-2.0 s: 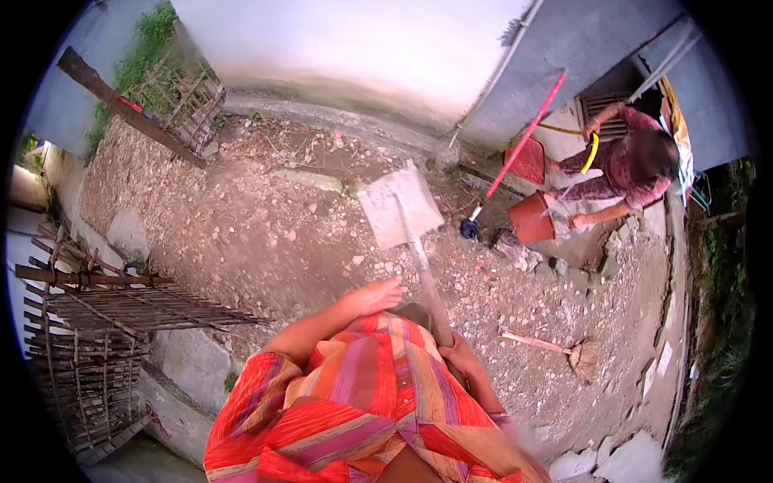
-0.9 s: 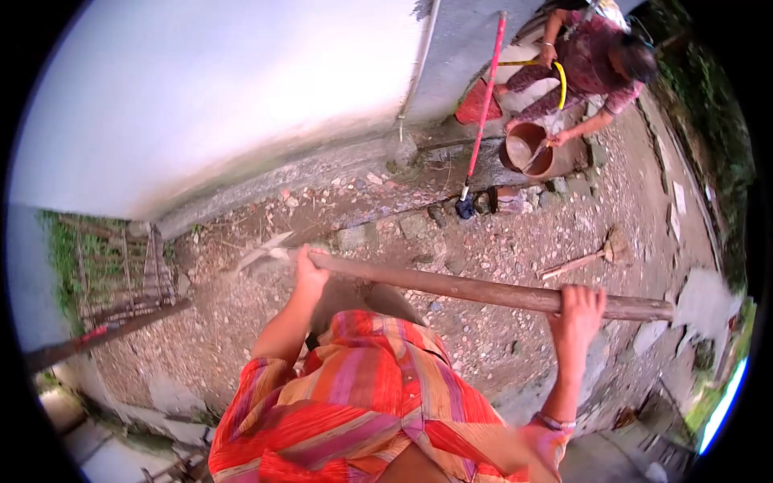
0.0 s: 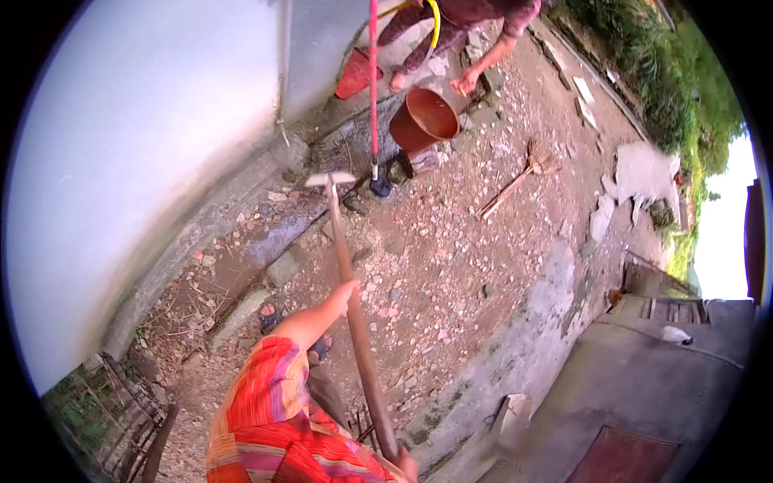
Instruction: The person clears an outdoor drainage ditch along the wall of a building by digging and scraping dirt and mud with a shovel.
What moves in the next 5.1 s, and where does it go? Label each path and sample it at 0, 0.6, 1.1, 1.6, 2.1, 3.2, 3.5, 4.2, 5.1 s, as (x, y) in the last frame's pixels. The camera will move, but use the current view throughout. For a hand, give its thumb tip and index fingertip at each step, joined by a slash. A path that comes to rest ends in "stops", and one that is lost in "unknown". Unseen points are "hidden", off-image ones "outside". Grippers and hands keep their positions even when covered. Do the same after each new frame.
shovel with long wooden handle: (351, 296) (344, 253) (344, 278) (345, 301) (315, 347) (340, 292) (336, 286) (330, 318) (288, 316)
left hand: (358, 281)/(356, 286) (351, 243)/(342, 232) (348, 267)/(332, 253) (348, 285)/(328, 270) (329, 348)/(307, 337) (348, 271)/(329, 256) (344, 274)/(326, 259) (332, 302)/(316, 291) (296, 308)/(279, 292)
right hand: (378, 457)/(394, 453) (318, 333)/(332, 331) (337, 398)/(350, 393) (360, 419)/(373, 413) (375, 478)/(383, 465) (337, 404)/(339, 399) (331, 407)/(336, 399) (362, 447)/(365, 431) (292, 441)/(300, 431)

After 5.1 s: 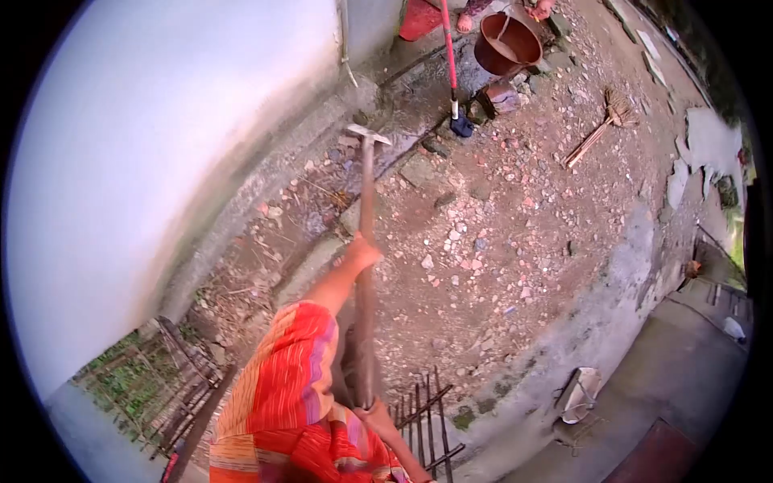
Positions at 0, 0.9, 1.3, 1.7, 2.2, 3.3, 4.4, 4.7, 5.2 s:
shovel with long wooden handle: (366, 260) (321, 385) (341, 343) (310, 320) (230, 346) (250, 306) (258, 394) (266, 396) (260, 359)
left hand: (375, 251)/(355, 233) (331, 381)/(307, 368) (352, 326)/(335, 305) (337, 285)/(332, 273) (275, 305)/(277, 299) (288, 282)/(282, 262) (272, 400)/(258, 385) (277, 400)/(263, 382) (271, 350)/(257, 334)
right hand: (357, 411)/(367, 399) outside/(374, 475) (343, 457)/(345, 446) (288, 437)/(296, 429) (201, 454)/(204, 461) (217, 402)/(221, 403) outside outside/(287, 480) (257, 452)/(268, 445)

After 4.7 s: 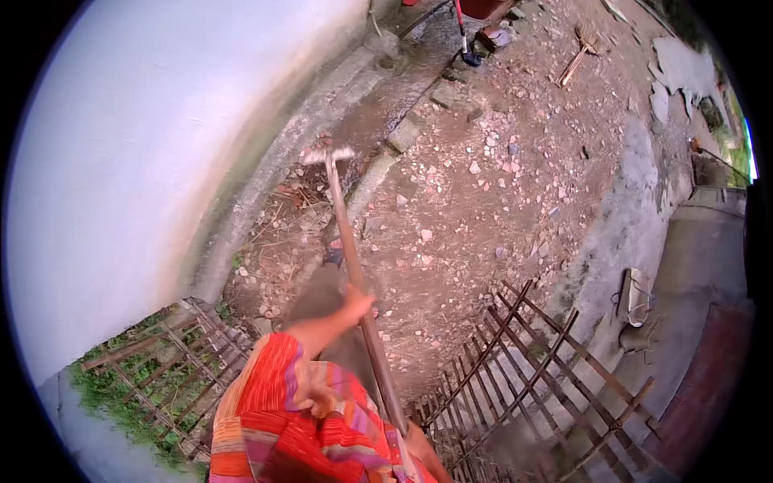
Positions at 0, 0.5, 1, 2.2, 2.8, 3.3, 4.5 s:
shovel with long wooden handle: (360, 290) (344, 251) (335, 322) (357, 197) (332, 203) (320, 218) (322, 200)
left hand: (374, 294)/(351, 279) (352, 248)/(332, 237) (349, 331)/(334, 328) (376, 180)/(376, 182) (359, 189)/(358, 191) (346, 199)/(342, 199) (350, 179)/(345, 182)
right hand: (393, 434)/(398, 423) (355, 383)/(366, 371) (386, 441)/(397, 429) (352, 332)/(367, 325) (328, 351)/(336, 354) (372, 437)/(368, 432) (357, 377)/(353, 374)

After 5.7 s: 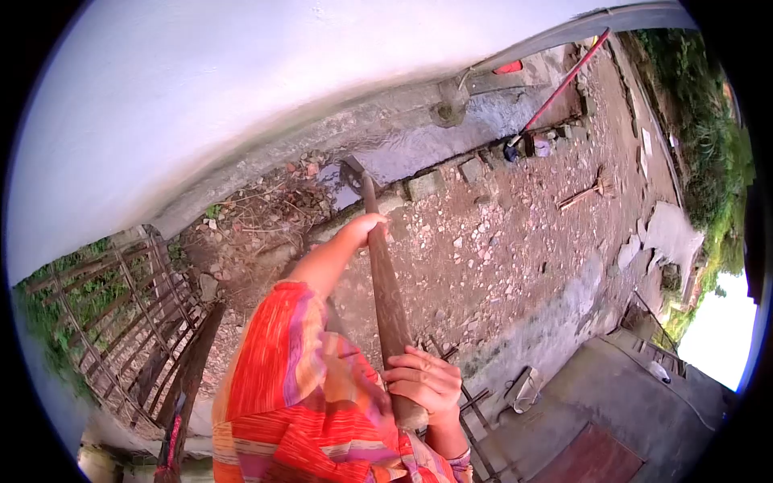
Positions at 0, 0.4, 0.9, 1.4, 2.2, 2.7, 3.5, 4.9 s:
shovel with long wooden handle: (380, 254) (370, 270) (383, 217) (319, 259) (499, 220) (509, 174) (507, 168) (423, 160)
left hand: (387, 218)/(385, 223) (368, 235)/(367, 236) (398, 185)/(398, 190) (344, 219)/(344, 222) (500, 208)/(483, 216) (510, 163)/(493, 175) (476, 161)/(476, 162) (429, 147)/(430, 149)
right hand: (387, 387)/(397, 384) (419, 424)/(436, 414) (374, 333)/(381, 330) (327, 413)/(343, 397) (624, 265)/(620, 264) (611, 178)/(608, 180) (575, 166)/(571, 165) (548, 131)/(543, 134)

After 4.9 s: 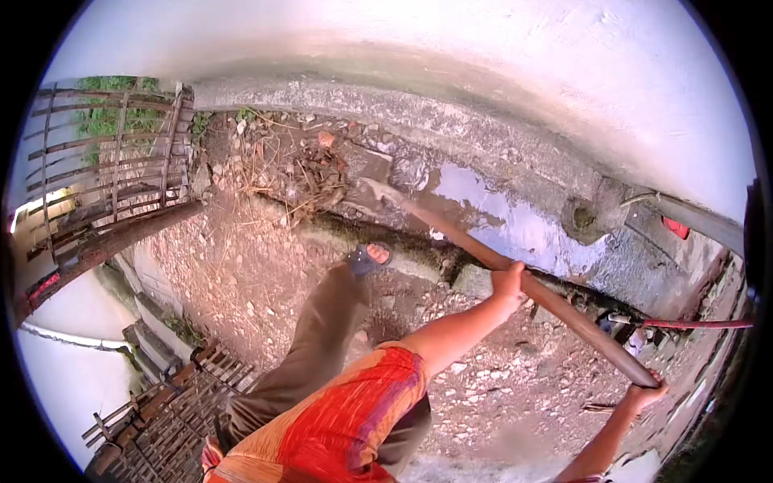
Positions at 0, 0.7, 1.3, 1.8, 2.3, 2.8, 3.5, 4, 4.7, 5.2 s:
shovel with long wooden handle: (501, 266) (363, 241) (388, 349) (388, 468) outside outside outside outside outside outside
left hand: (524, 260)/(522, 264) (360, 221)/(359, 223) (392, 327)/(389, 325) (394, 438)/(390, 438) (380, 466)/(377, 466) outside outside/(381, 481) outside outside (457, 482)/(455, 477)
right hand: (665, 378)/(658, 376) (503, 348)/(496, 349) (518, 473)/(511, 474) outside outside outside outside unknown

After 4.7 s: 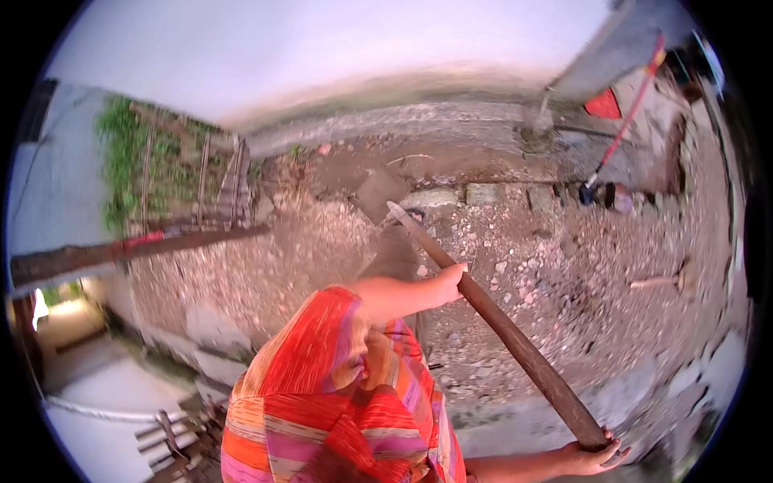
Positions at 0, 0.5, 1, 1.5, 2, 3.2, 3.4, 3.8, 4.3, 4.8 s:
shovel with long wooden handle: (469, 287) (487, 192) (503, 173) (531, 164) hidden (482, 142) (461, 149) (442, 166) (410, 185) (432, 194)
left hand: (465, 267)/(464, 270) (495, 189)/(496, 196) (516, 178)/(515, 187) (536, 157)/(534, 168) unknown
right hand: (616, 445)/(627, 446) (649, 310)/(672, 285) (639, 218)/(644, 211) (648, 178)/(649, 171) unknown

